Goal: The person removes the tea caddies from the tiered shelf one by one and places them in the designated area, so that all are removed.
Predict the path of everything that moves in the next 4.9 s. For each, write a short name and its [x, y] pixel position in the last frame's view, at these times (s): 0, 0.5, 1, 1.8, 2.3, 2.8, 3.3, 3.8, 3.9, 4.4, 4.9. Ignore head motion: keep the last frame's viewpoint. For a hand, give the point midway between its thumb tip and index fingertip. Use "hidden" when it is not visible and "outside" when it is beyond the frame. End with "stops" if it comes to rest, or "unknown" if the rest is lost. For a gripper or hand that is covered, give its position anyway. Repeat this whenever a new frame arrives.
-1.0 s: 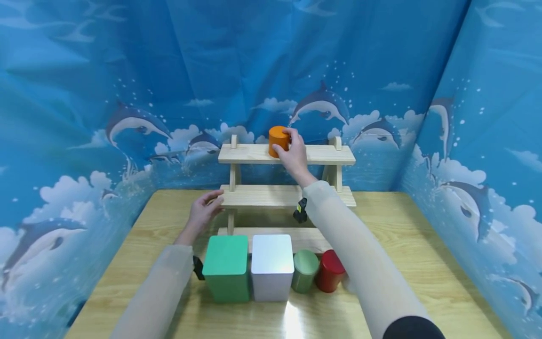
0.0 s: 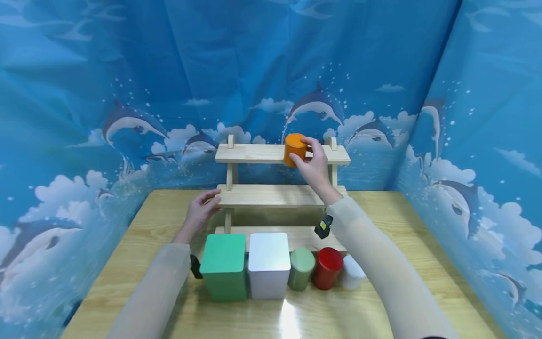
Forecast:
orange cylindrical tea caddy: [295, 150] [303, 162] [311, 175] [338, 195] [356, 205] [373, 221] [379, 238] [380, 255] [380, 258] [378, 268] [376, 268]
right hand: [295, 145] [304, 159] [313, 173] [342, 194] [360, 205] [378, 222] [383, 240] [386, 258] [385, 260] [380, 269] [381, 269]

